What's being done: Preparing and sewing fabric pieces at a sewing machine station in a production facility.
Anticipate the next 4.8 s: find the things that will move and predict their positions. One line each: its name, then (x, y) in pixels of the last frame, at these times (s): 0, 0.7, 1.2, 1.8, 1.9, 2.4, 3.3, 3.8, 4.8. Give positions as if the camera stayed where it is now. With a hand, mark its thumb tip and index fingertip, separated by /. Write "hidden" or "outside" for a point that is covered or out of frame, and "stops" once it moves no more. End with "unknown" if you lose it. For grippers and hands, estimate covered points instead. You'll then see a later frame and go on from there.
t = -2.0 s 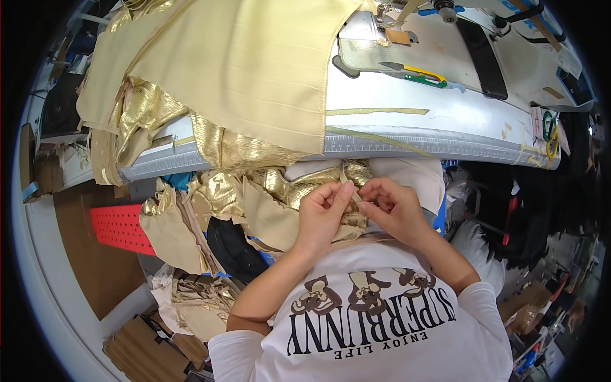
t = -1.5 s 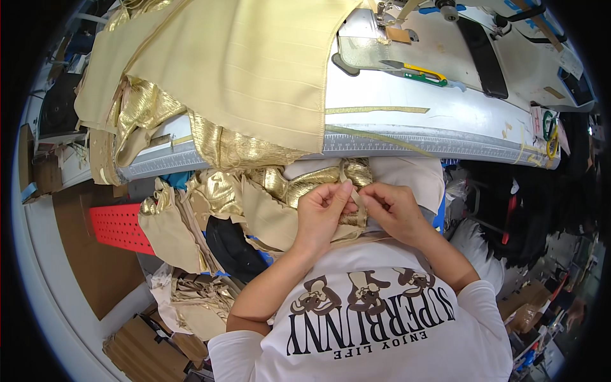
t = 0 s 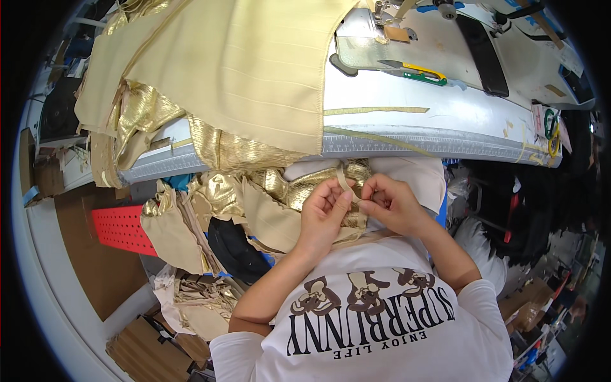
beige and gold garment piece: (288, 204) (286, 203) (286, 203) (285, 204) (286, 205) (284, 203) (283, 202) (299, 195) (336, 172)
narrow beige fabric strip: (347, 189) (348, 184) (351, 188) (349, 186) (351, 186) (349, 189) (320, 189) (327, 173) (399, 231)
left hand: (349, 192)/(352, 180) (356, 196)/(357, 175) (347, 188)/(353, 188) (347, 190)/(352, 195) (347, 188)/(352, 191) (341, 178)/(346, 183) (318, 173)/(319, 176) (353, 208)/(343, 209) (312, 189)/(311, 196)
right hand: (360, 208)/(362, 197) (358, 189)/(356, 184) (382, 177)/(378, 172) (375, 182)/(373, 180) (397, 173)/(395, 170) (392, 189)/(390, 181) (366, 194)/(370, 189) (358, 197)/(367, 197) (545, 299)/(543, 302)

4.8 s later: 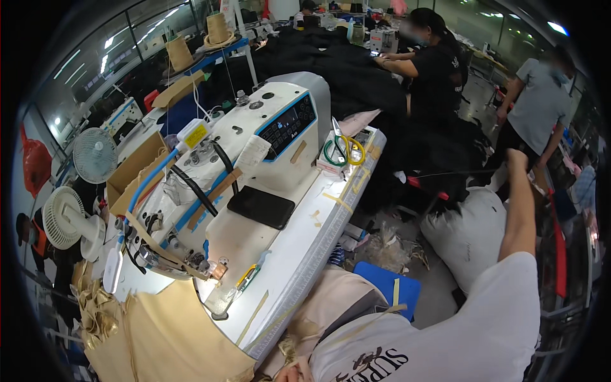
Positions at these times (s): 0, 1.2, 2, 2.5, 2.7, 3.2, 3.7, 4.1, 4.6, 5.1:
beige and gold garment piece: (289, 349) (313, 357) (334, 328) (313, 374) outside outside stops
left hand: (293, 367)/(298, 369) (308, 381)/(287, 373) outside outside outside outside outside outside outside outside
right hand: (506, 153)/(509, 154) (324, 347)/(311, 346) (316, 333)/(304, 331) outside outside outside (249, 381)/(246, 375) outside/(241, 381) outside outside

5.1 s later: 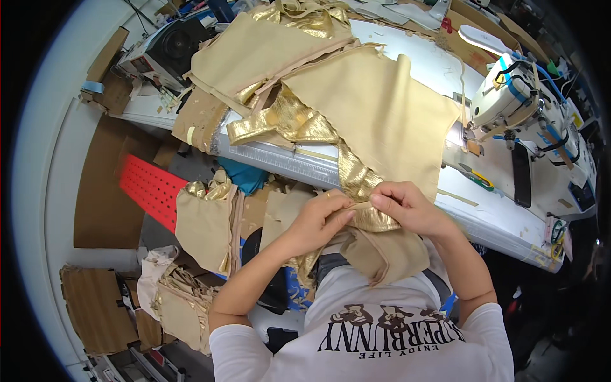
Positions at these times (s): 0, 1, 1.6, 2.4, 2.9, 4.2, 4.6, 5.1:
beige and gold garment piece: (310, 234) (310, 223) (311, 222) (318, 226) (315, 225) (343, 211) (328, 214) (310, 222)
small red-handled pointed tool: hidden hidden hidden hidden hidden (419, 195) (435, 223) (460, 275)
left hand: (349, 214)/(350, 209) (296, 214)/(290, 219) (294, 219)/(288, 217) (361, 219)/(358, 218) (366, 221)/(365, 214) (317, 232)/(319, 236) (295, 225)/(298, 227) (295, 227)/(290, 219)
right hand: (371, 199)/(372, 209) (371, 211)/(365, 204) (385, 207)/(366, 187) (381, 214)/(367, 190) (379, 206)/(376, 200) (423, 142)/(416, 168) (432, 153)/(424, 175) (421, 183)/(418, 189)

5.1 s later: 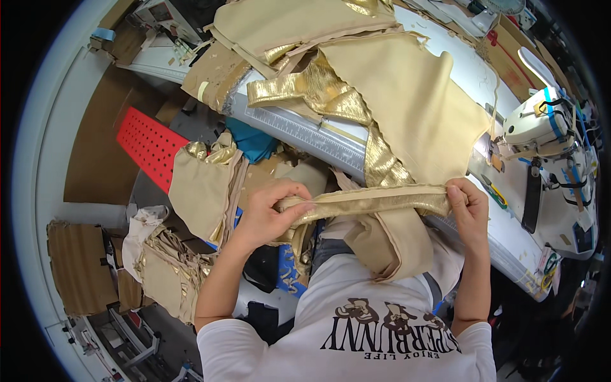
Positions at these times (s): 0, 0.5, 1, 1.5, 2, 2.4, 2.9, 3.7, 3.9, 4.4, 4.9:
beige and gold garment piece: (390, 244) (390, 244) (403, 243) (361, 237) (346, 246) (336, 242) (341, 244) (363, 234) (365, 236) (377, 232) (364, 233)
beige and gold garment piece: (334, 208) (295, 211) (336, 192) stops
small red-handled pointed tool: (477, 290) (488, 364) hidden hidden hidden hidden hidden hidden hidden (387, 243) (377, 250)
left hand: (308, 208)/(304, 198) (256, 216)/(254, 212) (368, 242)/(395, 231) (308, 222)/(327, 214) (288, 238)/(293, 230) (294, 199)/(297, 195) (334, 204)/(332, 208) (300, 204)/(311, 212) (314, 213)/(323, 225) (338, 176)/(343, 184) (327, 240)/(319, 230)
right hand: (447, 186)/(441, 192) outside (439, 295)/(435, 285) (401, 258)/(412, 239) (381, 289)/(387, 282) (363, 296)/(373, 287) (374, 251)/(375, 232) (412, 278)/(416, 268) (391, 274)/(395, 254) (338, 277)/(331, 261) (338, 279)/(317, 272)

